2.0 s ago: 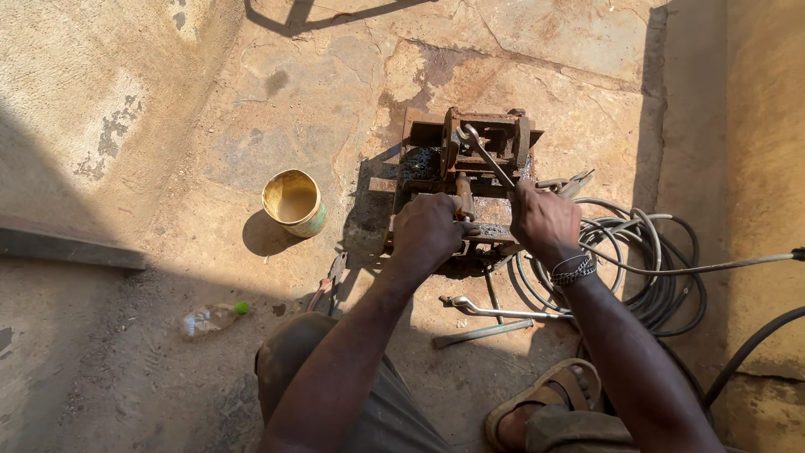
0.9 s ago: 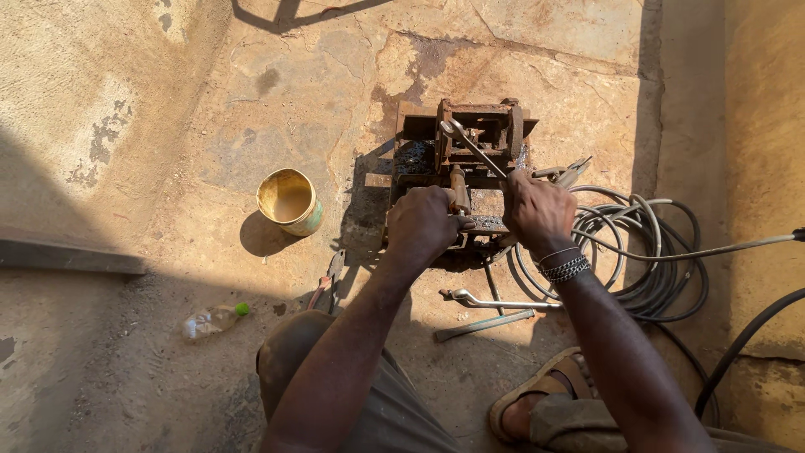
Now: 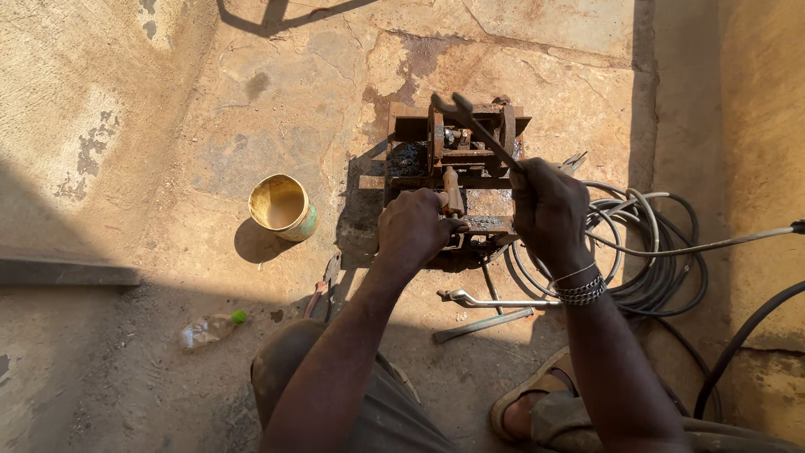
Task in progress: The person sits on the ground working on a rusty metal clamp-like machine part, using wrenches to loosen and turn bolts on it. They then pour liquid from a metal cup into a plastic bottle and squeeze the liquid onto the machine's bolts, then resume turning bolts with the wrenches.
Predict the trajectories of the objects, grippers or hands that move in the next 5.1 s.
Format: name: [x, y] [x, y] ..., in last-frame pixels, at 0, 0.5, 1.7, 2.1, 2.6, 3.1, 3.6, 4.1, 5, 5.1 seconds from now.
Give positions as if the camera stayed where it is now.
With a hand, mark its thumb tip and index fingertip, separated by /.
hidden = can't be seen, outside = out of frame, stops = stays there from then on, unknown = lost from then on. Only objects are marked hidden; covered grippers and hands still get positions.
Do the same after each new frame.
open-ended steel wrench: [494, 146] [630, 181] [623, 148] [568, 152] [647, 165] [685, 216] [627, 227] [541, 201] [499, 161] [503, 151]
left hand: [463, 226]/[442, 216] [463, 227]/[444, 216] [453, 225]/[447, 213] [451, 225]/[445, 209] [446, 224]/[444, 211] [444, 224]/[441, 214] [431, 223]/[425, 214] [415, 221]/[411, 199] unknown
right hand: [509, 176]/[515, 191] [543, 173]/[532, 180] [584, 201]/[564, 201] [547, 201]/[530, 212] [592, 212]/[568, 217] [627, 221]/[598, 215] [590, 214]/[558, 207] [519, 190]/[497, 191] [489, 181]/[477, 185] [499, 176]/[486, 180]

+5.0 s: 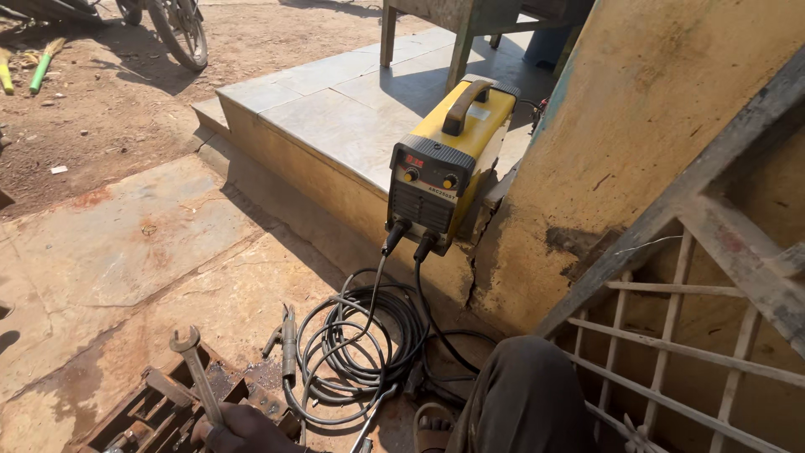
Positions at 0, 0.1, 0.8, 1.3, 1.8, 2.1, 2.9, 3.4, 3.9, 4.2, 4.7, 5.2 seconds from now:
open-ended steel wrench: [206, 394] [201, 385] [208, 425] [263, 369] [200, 436] [305, 346] [203, 400] [203, 382] [188, 380] [177, 397] [186, 385] [187, 383]
right hand: [212, 417]/[210, 429] [218, 404]/[215, 415] [212, 452]/outside [246, 403]/[241, 402] [219, 420]/[217, 435] [264, 378]/[253, 390] [218, 400]/[217, 402] [219, 374]/[212, 380] [198, 364]/[222, 356] [191, 371]/[199, 369] [198, 368]/[196, 369] [202, 369]/[215, 368]

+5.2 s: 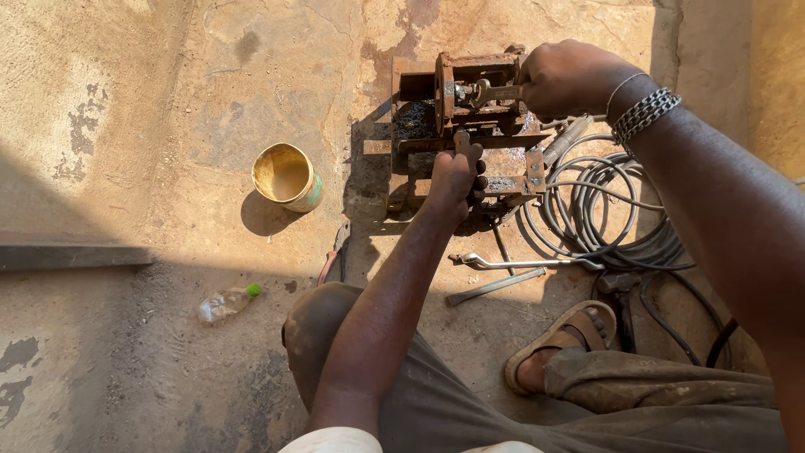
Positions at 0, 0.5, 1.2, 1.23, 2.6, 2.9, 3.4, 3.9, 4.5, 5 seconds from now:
open-ended steel wrench: [509, 93] [499, 103] [504, 111] [503, 111] [499, 46] [500, 49] [496, 59] [493, 75] [490, 57] [472, 39]
left hand: [478, 143]/[473, 159] [463, 137]/[468, 161] [463, 140]/[469, 162] [462, 140]/[469, 163] [478, 158]/[471, 164] [476, 156]/[472, 164] [474, 150]/[474, 158] [478, 156]/[477, 162] [472, 150]/[471, 158] [469, 158]/[469, 168]
right hand: [532, 94]/[535, 104] [510, 115]/[518, 133] [513, 124]/[519, 135] [512, 123]/[519, 136] outside outside outside outside/[532, 5] outside outside

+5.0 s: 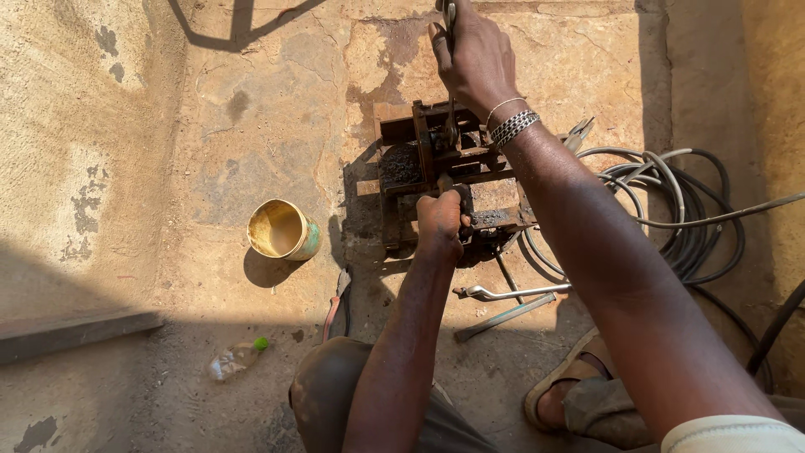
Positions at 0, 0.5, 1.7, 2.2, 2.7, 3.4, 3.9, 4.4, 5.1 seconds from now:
open-ended steel wrench: [450, 76] [563, 93] [441, 173] [468, 164] [498, 160] [726, 235] [627, 212] [494, 165] [603, 133]
left hand: [462, 190]/[462, 201] [455, 185]/[449, 189] [450, 208]/[431, 221] [441, 238]/[425, 228] [437, 238]/[423, 229] [445, 228]/[425, 228] [448, 229]/[426, 228] [445, 228]/[425, 230] [447, 227]/[431, 224]
right hand: [444, 22]/[455, 18] [567, 138]/[570, 126] [462, 188]/[458, 188] [467, 194]/[460, 201] [486, 197]/[471, 196] [643, 206]/[617, 194] [582, 196]/[561, 190] [472, 184]/[461, 198] [544, 186]/[529, 188]

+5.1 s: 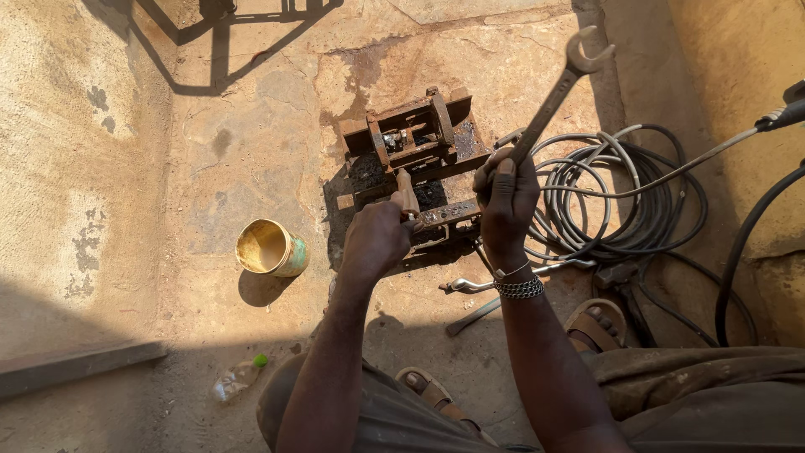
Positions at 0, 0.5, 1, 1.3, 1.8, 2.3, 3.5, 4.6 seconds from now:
open-ended steel wrench: [542, 117] [485, 130] [481, 91] [436, 75] [429, 89] [420, 92] [421, 128] [426, 99]
left hand: [418, 223]/[404, 223] [420, 223]/[402, 225] [421, 175]/[427, 192] [435, 187]/[432, 198] [440, 190]/[437, 199] [430, 185]/[440, 194] [426, 197]/[427, 199] [420, 182]/[421, 192]
right hand: [499, 173]/[487, 177] [484, 171]/[484, 183] [500, 29]/[497, 25] outside/[444, 7] outside/[426, 29] [413, 6]/[410, 26] [431, 19]/[429, 47] [440, 17]/[431, 35]

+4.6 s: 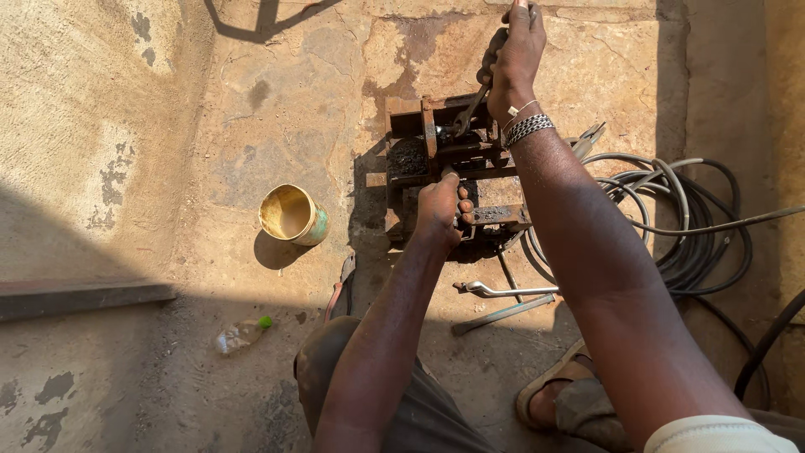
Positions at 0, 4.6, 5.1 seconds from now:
open-ended steel wrench: [482, 91] [492, 292] [492, 292]
right hand: [519, 3]/[503, 21] [509, 245]/[514, 245] [523, 313]/[516, 298]

